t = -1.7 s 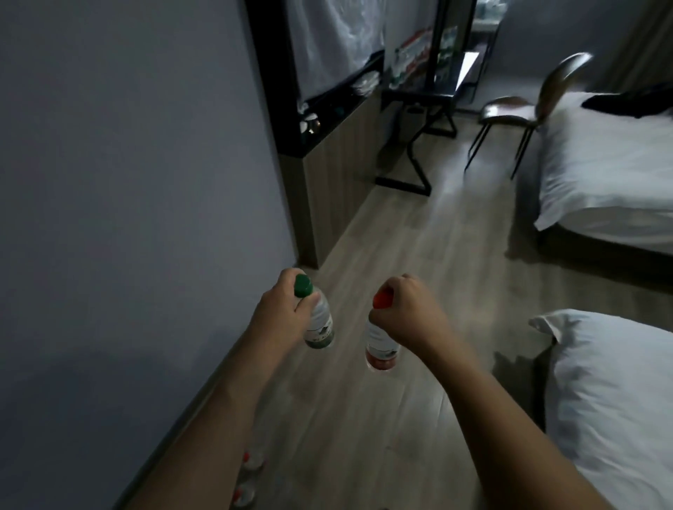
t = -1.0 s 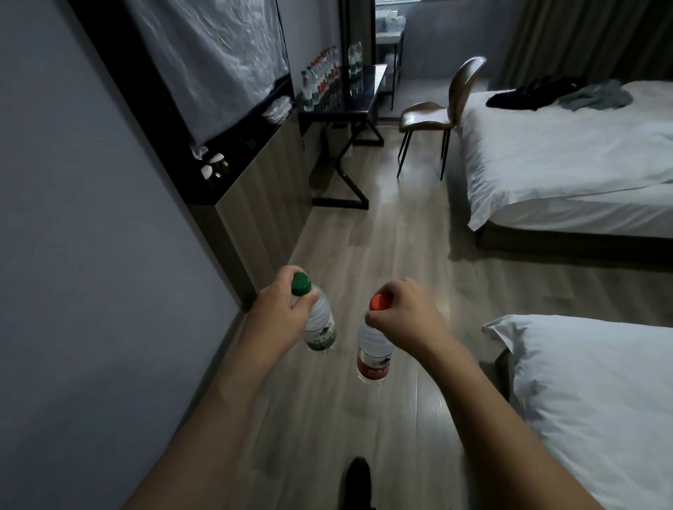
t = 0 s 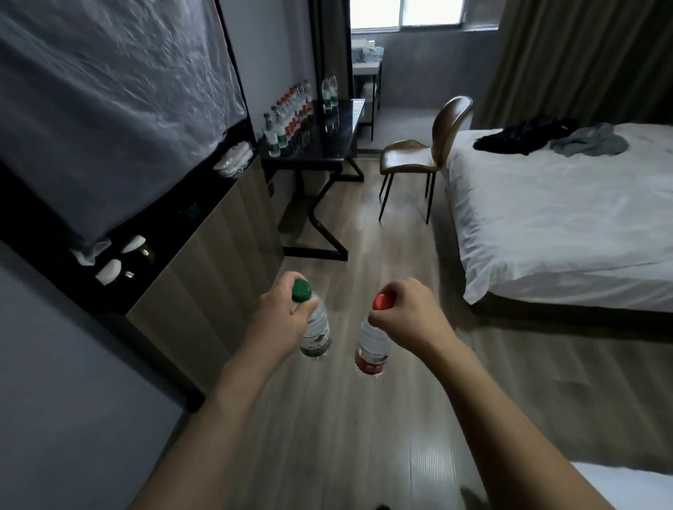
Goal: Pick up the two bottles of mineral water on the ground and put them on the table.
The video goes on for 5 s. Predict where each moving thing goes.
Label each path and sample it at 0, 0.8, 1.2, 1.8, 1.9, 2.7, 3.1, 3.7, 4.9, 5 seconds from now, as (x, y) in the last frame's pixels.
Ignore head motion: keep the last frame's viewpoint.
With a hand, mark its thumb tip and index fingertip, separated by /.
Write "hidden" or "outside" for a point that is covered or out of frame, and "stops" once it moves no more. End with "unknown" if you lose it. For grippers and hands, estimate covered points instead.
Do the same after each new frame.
green-capped water bottle: (312, 323) (340, 205) (330, 172) (340, 148) (343, 139) (350, 106) (352, 102) (351, 89) (316, 100) (315, 101)
red-capped water bottle: (374, 338) (376, 197) (368, 160) (375, 133) (378, 126) (373, 95) (372, 88) (369, 68) (323, 81) (322, 82)
left hand: (315, 298)/(308, 286) (342, 180)/(337, 172) (330, 148)/(326, 140) (342, 125)/(339, 120) (346, 117)/(343, 112) (352, 89)/(349, 84) (353, 85)/(351, 81) (353, 73)/(350, 70) (316, 88)/(314, 85) (315, 89)/(313, 85)
right hand: (372, 312)/(379, 301) (375, 187)/(380, 183) (368, 152)/(373, 147) (373, 130)/(378, 125) (376, 124)/(380, 119) (373, 92)/(375, 91) (372, 85)/(374, 84) (367, 71)/(368, 68) (322, 83)/(321, 83) (321, 85)/(320, 85)

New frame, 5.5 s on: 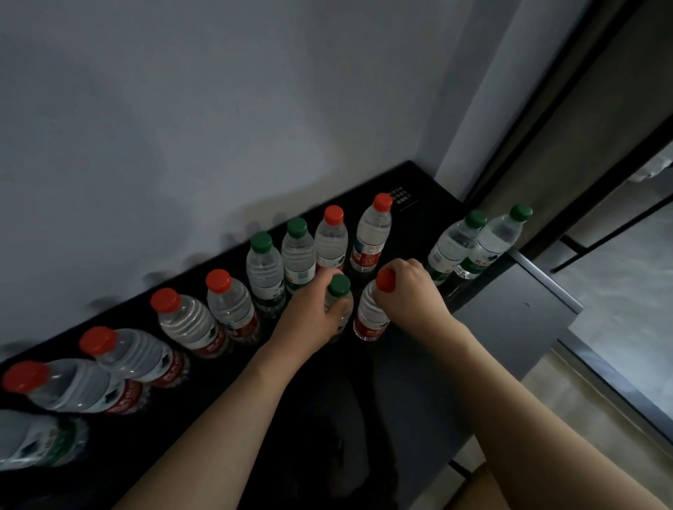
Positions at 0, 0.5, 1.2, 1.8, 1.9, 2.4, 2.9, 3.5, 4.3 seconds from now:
red-capped water bottle: (373, 309) (400, 345) outside hidden hidden hidden hidden hidden hidden
left hand: (350, 299)/(349, 281) (320, 335)/(302, 301) outside unknown
right hand: (376, 284)/(382, 273) (383, 312)/(394, 266) outside unknown

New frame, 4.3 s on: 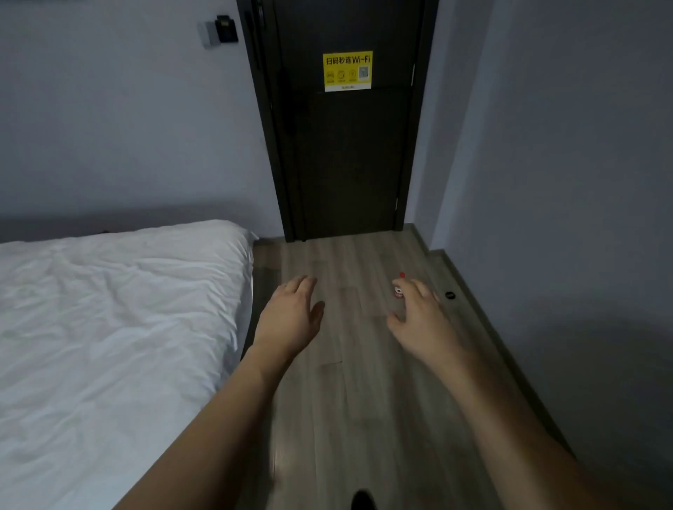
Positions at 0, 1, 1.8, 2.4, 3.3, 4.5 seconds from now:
red-capped water bottle: (400, 286) (400, 286) (400, 286) (400, 286) (400, 286) (421, 170)
red-capped water bottle: (411, 298) (411, 298) (411, 298) (411, 298) (411, 298) (429, 200)
left hand: (321, 301)/(312, 276) (298, 162)/(296, 155) (338, 131)/(337, 126) (406, 140)/(412, 137) (407, 260)/(412, 259) (426, 152)/(429, 152)
right hand: (390, 312)/(394, 279) (334, 167)/(340, 153) (364, 135)/(369, 128) (421, 148)/(434, 144) (412, 267)/(423, 268) (432, 174)/(439, 175)

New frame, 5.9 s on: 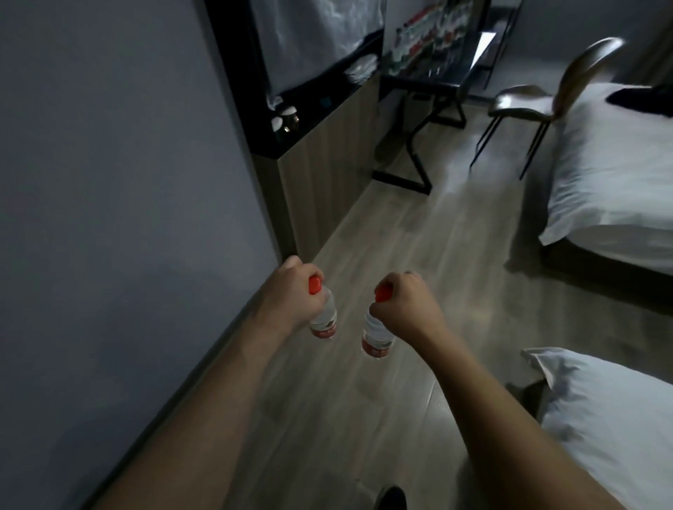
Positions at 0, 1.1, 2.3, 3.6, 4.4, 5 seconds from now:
red-capped water bottle: (322, 310) (462, 204) (520, 80) (529, 26) (526, 13) (512, 2)
red-capped water bottle: (379, 326) (509, 213) (553, 83) (549, 29) (543, 16) (525, 8)
left hand: (326, 289)/(323, 278) (468, 183)/(469, 177) (525, 63)/(526, 62) (536, 13)/(536, 12) outside outside
right hand: (377, 304)/(375, 294) (515, 193)/(514, 189) (558, 69)/(558, 68) (553, 18)/(553, 17) (546, 3)/(547, 4) outside

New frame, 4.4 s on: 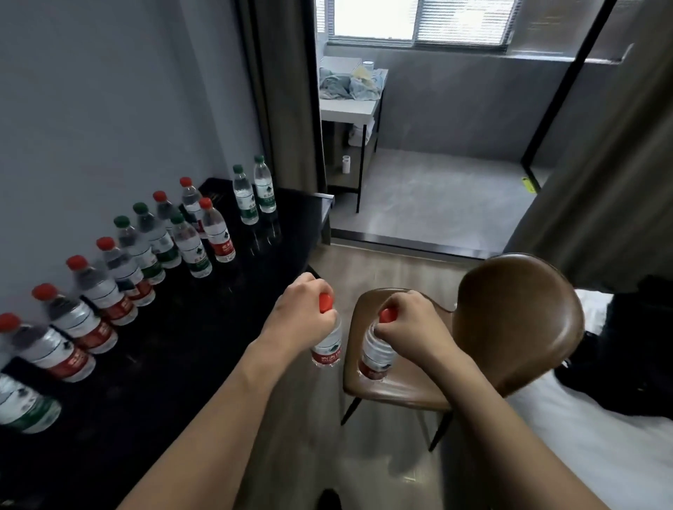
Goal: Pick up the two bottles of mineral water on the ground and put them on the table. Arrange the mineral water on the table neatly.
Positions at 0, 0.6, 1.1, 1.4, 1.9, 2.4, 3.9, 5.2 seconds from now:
red-capped water bottle: (326, 333) (292, 263) (200, 298) (142, 356) (101, 359) (101, 359) (88, 356) (88, 356)
red-capped water bottle: (379, 346) (335, 268) (242, 284) (183, 317) (142, 308) (132, 312) stops
green-capped water bottle: (21, 406) (21, 406) (21, 406) (21, 406) (21, 406) (21, 406) (21, 406) (5, 396)
left hand: (335, 306)/(332, 295) (294, 227)/(291, 222) (190, 258)/(183, 253) (119, 314)/(110, 310) (74, 323)/(65, 323) (72, 324)/(62, 325) (105, 323)/(60, 333) outside
right hand: (378, 326)/(380, 316) (331, 242)/(330, 236) (234, 256)/(225, 256) (168, 287)/(161, 287) (121, 285)/(122, 284) (108, 293)/(101, 290) (142, 274)/(111, 255) outside

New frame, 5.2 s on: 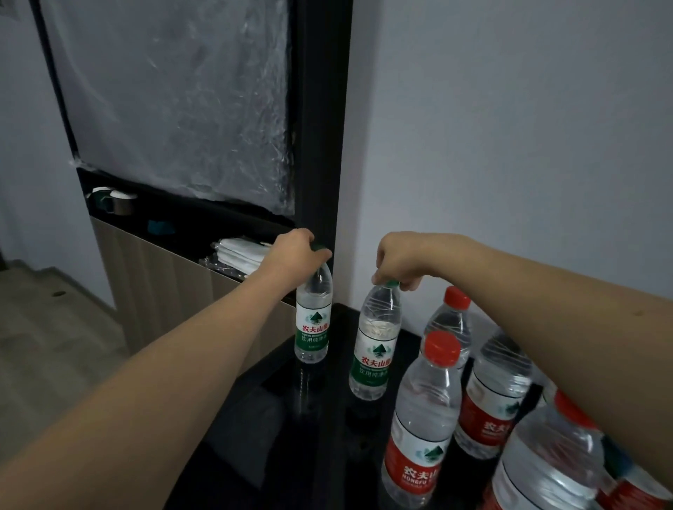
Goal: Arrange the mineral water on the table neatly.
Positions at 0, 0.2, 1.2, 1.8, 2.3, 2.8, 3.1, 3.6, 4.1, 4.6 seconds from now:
green-capped water bottle: (313, 307) (315, 308) (342, 276) (348, 271) (347, 272) (346, 274) (354, 280) stops
green-capped water bottle: (376, 340) (377, 340) (382, 289) (375, 280) (373, 280) (373, 279) (375, 290) stops
left hand: (328, 249)/(312, 240) (331, 255)/(322, 243) (351, 232)/(354, 220) (357, 231)/(357, 221) (358, 231)/(359, 226) (360, 221)/(348, 205) (365, 207)/(355, 190) (431, 255)/(405, 224) (470, 282)/(452, 256) (475, 301)/(461, 294)
right hand: (375, 278)/(386, 275) (381, 286)/(392, 281) (379, 251)/(401, 250) (370, 245)/(392, 238) (368, 245)/(390, 240) (377, 231)/(395, 224) (402, 223)/(414, 202) (596, 277)/(568, 228) (513, 321)/(522, 301) (503, 334)/(528, 332)

